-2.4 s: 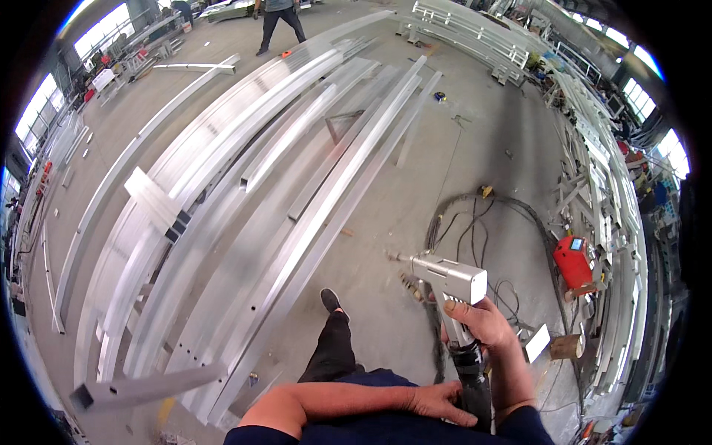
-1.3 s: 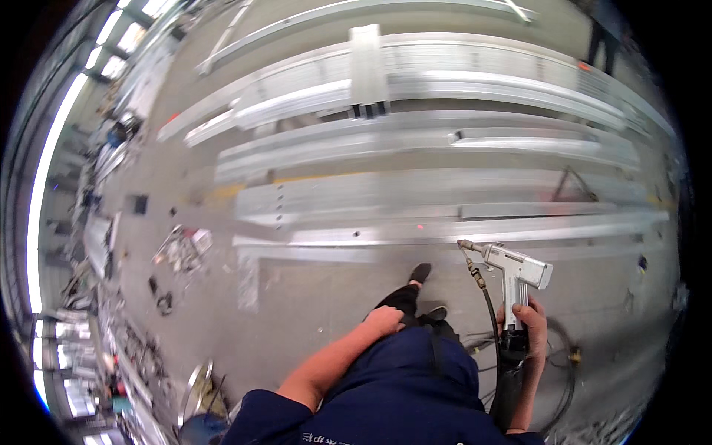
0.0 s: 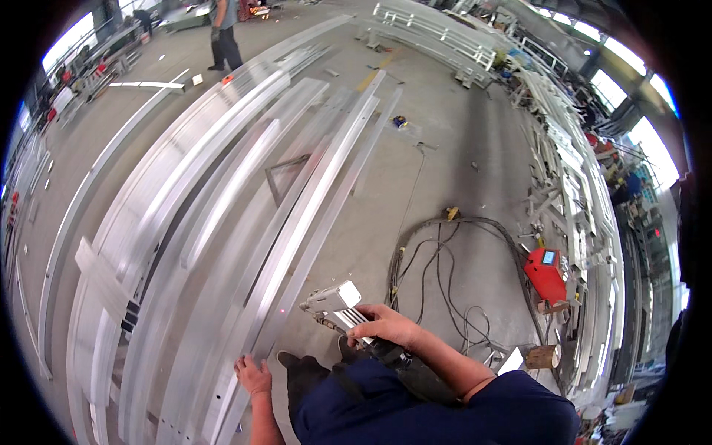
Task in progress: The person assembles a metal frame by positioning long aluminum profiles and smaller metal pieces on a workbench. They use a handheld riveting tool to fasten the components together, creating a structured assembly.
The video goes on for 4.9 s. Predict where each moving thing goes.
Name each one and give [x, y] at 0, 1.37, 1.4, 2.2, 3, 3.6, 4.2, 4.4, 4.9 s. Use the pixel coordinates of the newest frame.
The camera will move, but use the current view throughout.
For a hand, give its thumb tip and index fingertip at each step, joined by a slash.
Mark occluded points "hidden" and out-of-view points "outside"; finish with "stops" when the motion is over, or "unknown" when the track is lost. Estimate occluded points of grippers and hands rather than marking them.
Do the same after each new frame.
silver handheld welding gun: [334, 300] [340, 295] [340, 294] [332, 288] [319, 291] [302, 294] [298, 299] [300, 297] [344, 313]
L-shaped welded aluminum frame: [285, 245] [267, 296] [268, 296] [192, 217] [163, 216] [148, 248] [141, 244] stops
left hand: [265, 363]/[250, 356] [274, 350]/[261, 347] [275, 352]/[262, 349] [167, 333]/[153, 331] [130, 304]/[121, 297] [121, 312]/[116, 300] [109, 300]/[104, 288] [169, 309]/[161, 298] [214, 267]/[203, 255]
right hand: [353, 332]/[343, 323] [354, 327]/[352, 317] [353, 327]/[351, 317] [340, 333]/[341, 315] [322, 330]/[329, 325] [314, 331]/[322, 324] [304, 336]/[315, 331] [306, 336]/[315, 330] [344, 351]/[346, 344]

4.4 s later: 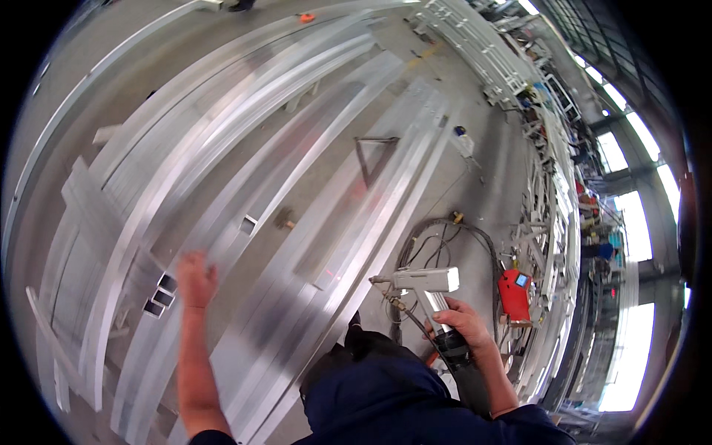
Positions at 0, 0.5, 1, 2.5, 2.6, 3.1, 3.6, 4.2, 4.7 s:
silver handheld welding gun: [426, 281] [435, 296] [442, 304] [212, 366] [208, 362] [221, 364] [220, 362] [258, 373] [258, 389]
short mitered aluminum tube: [303, 150] [303, 150] [335, 154] outside outside outside [136, 439] [122, 409] [120, 406]
left hand: [210, 266]/[202, 252] [252, 219]/[243, 203] [315, 232]/[313, 230] outside outside outside outside outside [175, 422]/[159, 423]
right hand: [439, 316]/[430, 310] [440, 328]/[432, 322] [450, 332]/[440, 328] [237, 379]/[221, 358] [232, 377]/[215, 356] [243, 374]/[227, 357] [265, 380]/[256, 358] [299, 392]/[293, 372] [297, 405]/[291, 388]

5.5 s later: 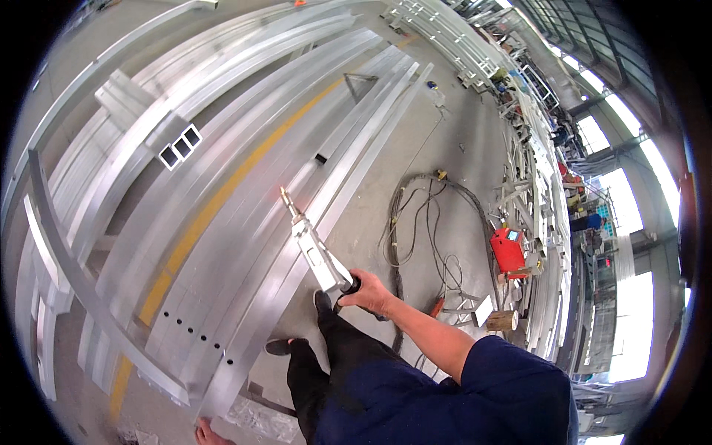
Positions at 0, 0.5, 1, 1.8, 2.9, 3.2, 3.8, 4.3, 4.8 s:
silver handheld welding gun: [316, 256] [423, 174] [462, 196] [598, 185] [446, 200] [436, 140] [464, 138] [424, 138] [328, 217]
long drilled aluminum tube: [311, 231] [353, 201] [386, 188] [429, 45] [384, 214] [381, 177] [347, 148] [300, 236] [300, 236]
left hand: [206, 419]/[201, 420] outside [310, 421]/[291, 413] [443, 261]/[427, 236] [255, 408]/[226, 405] [285, 318]/[260, 319] [328, 162]/[330, 167] [332, 254]/[322, 259] [218, 412]/[218, 424]
right hand: [342, 301]/[343, 280] [368, 223]/[366, 217] [404, 238]/[405, 229] [514, 217]/[511, 195] [410, 265]/[408, 234] [406, 197]/[404, 178] [446, 182]/[442, 176] [419, 195]/[415, 182] [363, 249]/[356, 232]

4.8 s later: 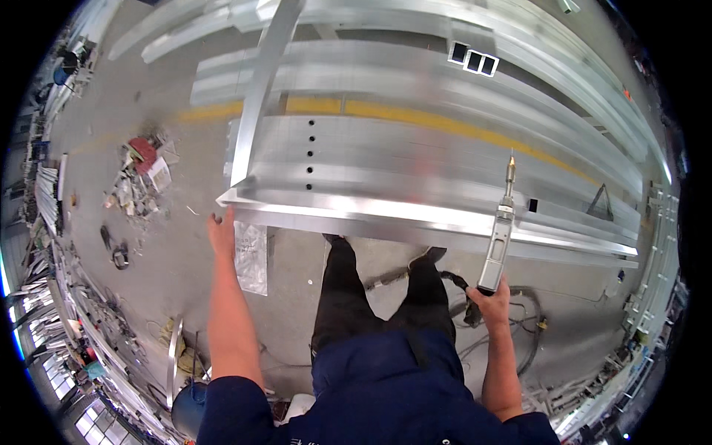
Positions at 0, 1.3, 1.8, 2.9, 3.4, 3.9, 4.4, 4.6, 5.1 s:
silver handheld welding gun: [497, 247] [416, 182] [392, 161] stops
short mitered aluminum tube: [259, 83] [259, 83] [257, 93] [149, 209] [167, 214] [178, 190] [181, 190] [178, 189] [184, 181]
long drilled aluminum tube: [434, 217] [396, 233] [385, 235] [388, 227] [384, 216] [373, 222] [370, 225] [365, 225] [354, 229]
left hand: [238, 208]/[224, 212] [237, 227]/[240, 224] [267, 156]/[255, 134] [234, 216]/[225, 199] [245, 209]/[235, 191] [250, 206]/[247, 190] [250, 204]/[248, 190] stops
right hand: [469, 290]/[482, 275] [419, 235]/[438, 225] [393, 221]/[415, 203] [341, 232]/[357, 211] [346, 218]/[358, 198] [265, 209]/[263, 187] [264, 210]/[261, 188] [261, 209]/[258, 187] [260, 205]/[254, 188]

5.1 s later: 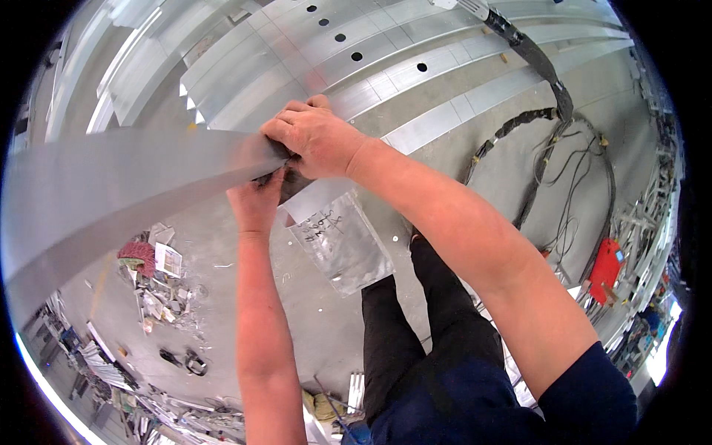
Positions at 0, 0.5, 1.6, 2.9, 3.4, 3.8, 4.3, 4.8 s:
short mitered aluminum tube: [139, 184] outside [440, 18] [458, 35] [471, 35] [436, 16] outside outside
left hand: [281, 164]/[262, 149] [284, 166]/[266, 154] [321, 184]/[290, 179] [321, 184]/[288, 178] [291, 166]/[260, 148] [287, 165]/[261, 148] [286, 163]/[261, 142] [285, 162]/[265, 143]
right hand: [293, 157]/[267, 137] [308, 147]/[291, 129] [304, 151]/[286, 141] [312, 147]/[289, 139] [305, 152]/[284, 138] [310, 150]/[296, 136] [301, 154]/[290, 135] [304, 151]/[282, 135]

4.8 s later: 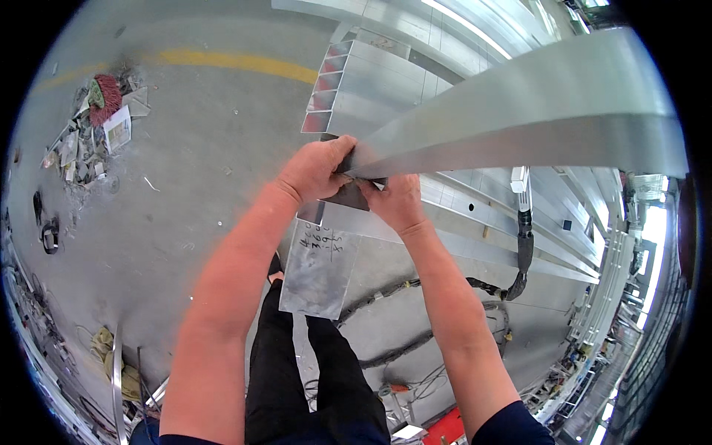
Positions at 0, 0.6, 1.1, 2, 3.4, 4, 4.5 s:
silver handheld welding gun: [520, 181] [520, 181] [505, 160] [438, 286] [429, 247] [426, 258] [422, 266]
short mitered aluminum tube: [501, 117] [276, 1] [209, 56] [178, 46] [173, 72] [182, 64] [200, 57]
left hand: [342, 174]/[351, 149] [332, 172]/[335, 150] [332, 169]/[334, 153] [327, 173]/[332, 154] [355, 170]/[357, 144] [348, 174]/[349, 148] [358, 185]/[362, 161]
right hand: [363, 183]/[368, 159] [420, 201]/[451, 167] [510, 201]/[525, 184] [425, 320]/[414, 300] [429, 269]/[407, 252] [425, 279]/[403, 264] [416, 288]/[400, 270]

